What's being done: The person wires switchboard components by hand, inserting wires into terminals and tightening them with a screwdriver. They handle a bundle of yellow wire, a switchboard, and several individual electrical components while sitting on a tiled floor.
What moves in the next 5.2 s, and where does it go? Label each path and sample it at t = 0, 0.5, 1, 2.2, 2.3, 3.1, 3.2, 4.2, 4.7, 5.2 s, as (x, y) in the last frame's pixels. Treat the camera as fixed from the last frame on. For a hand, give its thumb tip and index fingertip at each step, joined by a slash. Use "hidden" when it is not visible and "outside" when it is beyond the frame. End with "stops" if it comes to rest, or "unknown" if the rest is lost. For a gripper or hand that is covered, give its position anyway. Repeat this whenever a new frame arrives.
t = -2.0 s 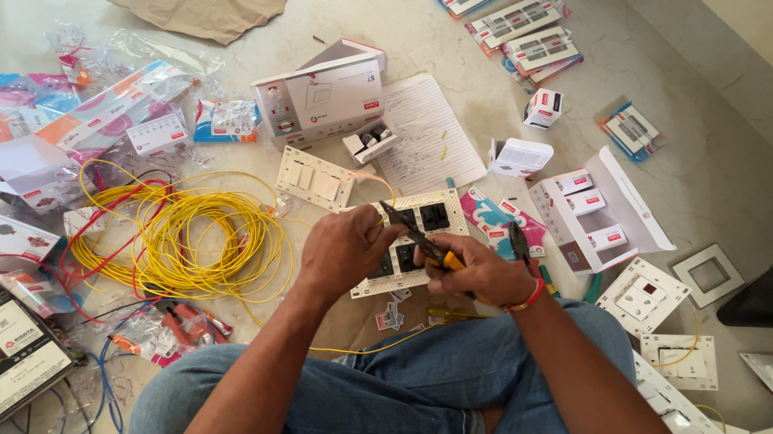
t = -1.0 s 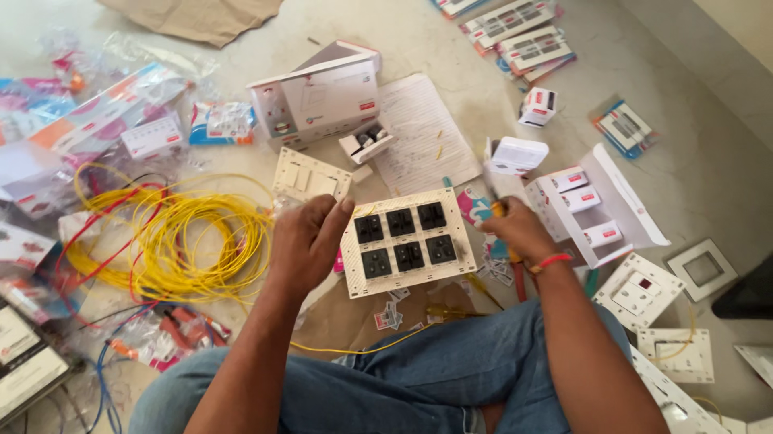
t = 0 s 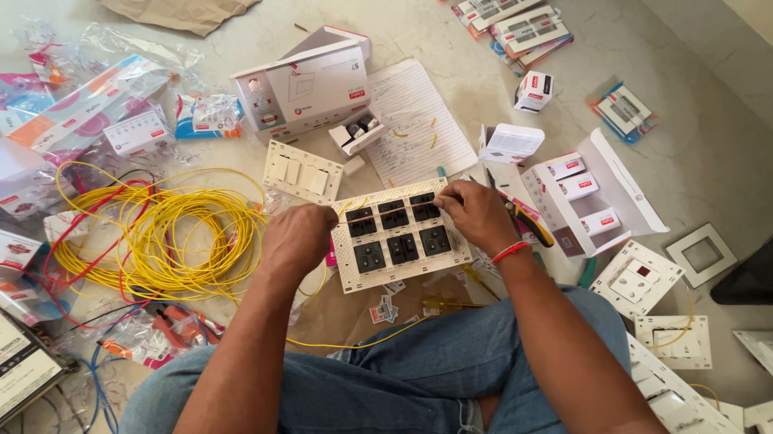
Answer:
yellow wire with stripped end: (356, 215) (364, 211) (359, 203) (363, 203) (363, 201) (375, 204) (371, 203) (396, 223) stops
left hand: (324, 226)/(331, 227) (341, 228)/(343, 231) (334, 200)/(327, 203) (338, 214)/(341, 218) (336, 209)/(337, 214) (351, 213)/(353, 220) (346, 216)/(349, 224) (380, 227)/(385, 225) (381, 223)/(379, 226) (375, 224)/(378, 225)
right hand: (437, 198)/(443, 198) (442, 187)/(449, 187) (452, 188)/(453, 192) (461, 176)/(464, 189) (460, 175)/(465, 195) (471, 170)/(474, 203) (472, 169)/(473, 203) (398, 224)/(397, 227) (399, 221)/(401, 229) (397, 222)/(403, 234)

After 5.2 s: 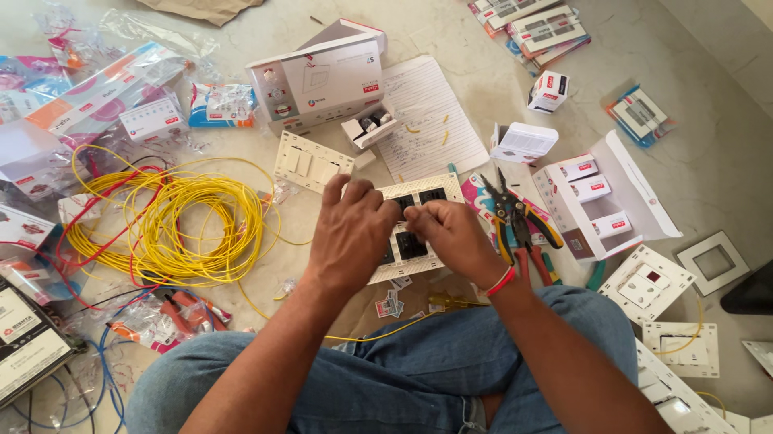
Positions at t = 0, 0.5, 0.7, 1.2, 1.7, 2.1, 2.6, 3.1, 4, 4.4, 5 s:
yellow wire with stripped end: (402, 221) (401, 221) (397, 213) (395, 212) (399, 218) (398, 218) (389, 212) (389, 209) (392, 213) (394, 213) (386, 210)
left hand: (382, 217)/(384, 218) (385, 216)/(384, 219) (376, 218)/(382, 216) (373, 216)/(377, 216) (373, 216)/(378, 216) (372, 213)/(372, 217) (359, 212)/(362, 217) (359, 215)/(363, 218) (358, 209)/(361, 212) (358, 206)/(360, 212) (350, 209)/(355, 213)
right hand: (404, 215)/(409, 228) (408, 216)/(408, 226) (412, 214)/(421, 208) (416, 215)/(418, 213) (417, 214)/(419, 219) (416, 211)/(419, 223) (411, 214)/(420, 217) (409, 215)/(415, 208) (419, 211)/(422, 217) (425, 205)/(425, 214) (417, 209)/(427, 207)

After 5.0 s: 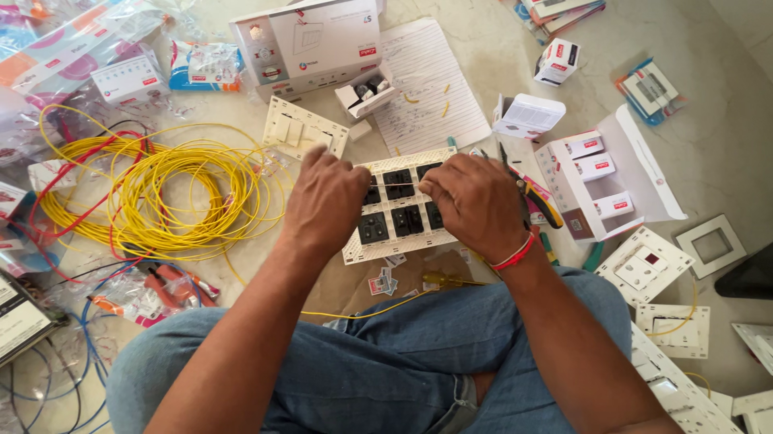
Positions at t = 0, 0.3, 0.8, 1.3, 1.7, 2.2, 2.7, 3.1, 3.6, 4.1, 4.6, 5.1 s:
yellow wire with stripped end: (389, 186) (392, 188) (389, 179) (387, 181) (385, 184) (385, 178) (385, 181) (382, 174) (375, 171) (376, 174) (379, 195) (380, 184)
left hand: (351, 184)/(355, 188) (358, 186)/(363, 188) (352, 178)/(354, 179) (350, 173)/(349, 178) (351, 186)/(355, 193) (348, 185)/(351, 190) (343, 176)/(350, 180) (344, 181)/(350, 183) (341, 172)/(344, 180) (341, 174)/(342, 177) (343, 201)/(345, 207) (361, 190)/(349, 192)
right hand: (421, 185)/(431, 183) (430, 182)/(432, 190) (434, 187)/(431, 182) (428, 182)/(430, 182) (429, 176)/(442, 183) (433, 182)/(435, 175) (434, 179)/(440, 188) (437, 168)/(449, 186) (436, 174)/(437, 167) (441, 174)/(440, 177) (441, 166)/(454, 173) (444, 164)/(446, 175)

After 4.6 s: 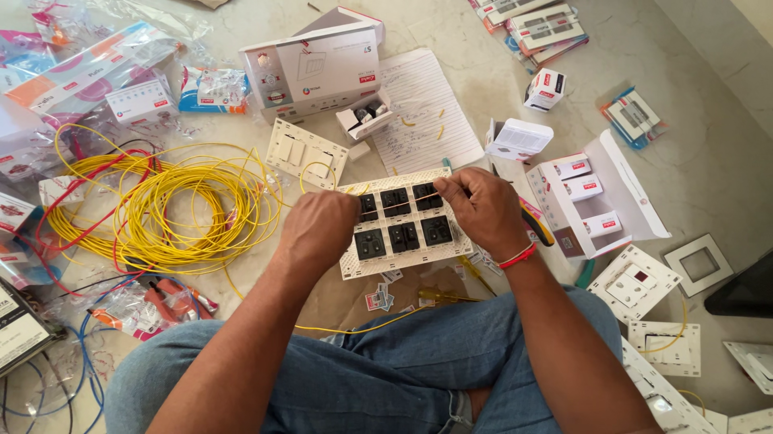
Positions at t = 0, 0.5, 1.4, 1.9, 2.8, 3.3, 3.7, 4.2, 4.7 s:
yellow wire with stripped end: (377, 210) (378, 200) (380, 196) (382, 200) (373, 196) (385, 208) (380, 196) (378, 200) (378, 193)
left hand: (342, 216)/(344, 222) (359, 206)/(348, 207) (358, 200)/(350, 201) (350, 212)/(353, 212) (336, 195)/(341, 204) (355, 219)/(357, 225) (342, 190)/(346, 203) (340, 204)/(343, 213) (341, 195)/(343, 205)
right hand: (436, 183)/(449, 189) (440, 181)/(442, 191) (440, 184)/(444, 191) (443, 177)/(452, 195) (438, 182)/(448, 188) (448, 173)/(461, 189) (440, 176)/(460, 205) (445, 195)/(446, 188) (450, 176)/(456, 197)

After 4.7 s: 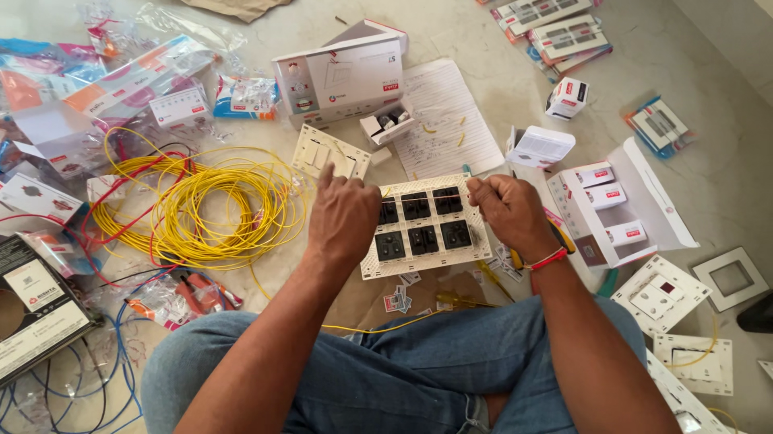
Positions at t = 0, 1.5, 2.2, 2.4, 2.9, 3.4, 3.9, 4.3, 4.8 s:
right hand: (470, 183)/(476, 204) (452, 227)/(457, 173) (474, 188)/(474, 183) (473, 186)/(473, 196) (468, 179)/(473, 188) (466, 181)/(472, 213) (464, 191)/(466, 186) (467, 181)/(473, 195) (471, 171)/(477, 195)

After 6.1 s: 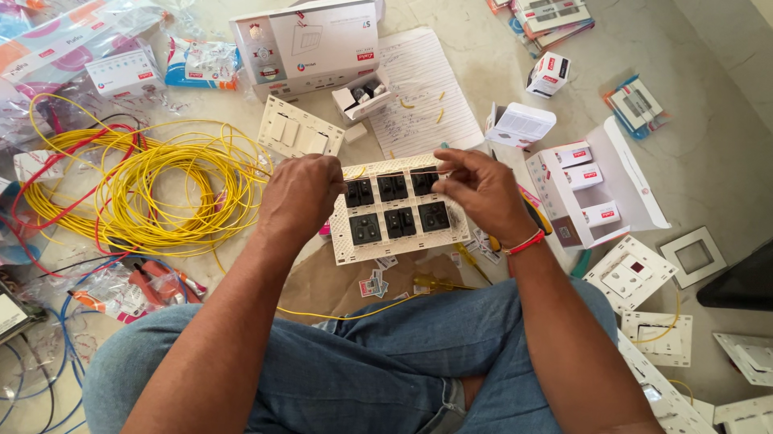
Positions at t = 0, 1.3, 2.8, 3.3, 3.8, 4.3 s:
right hand: (436, 188)/(435, 158) (446, 172)/(444, 165) (445, 174)/(447, 170) (450, 175)/(449, 172) (448, 175)/(450, 174) (448, 175)/(448, 165)

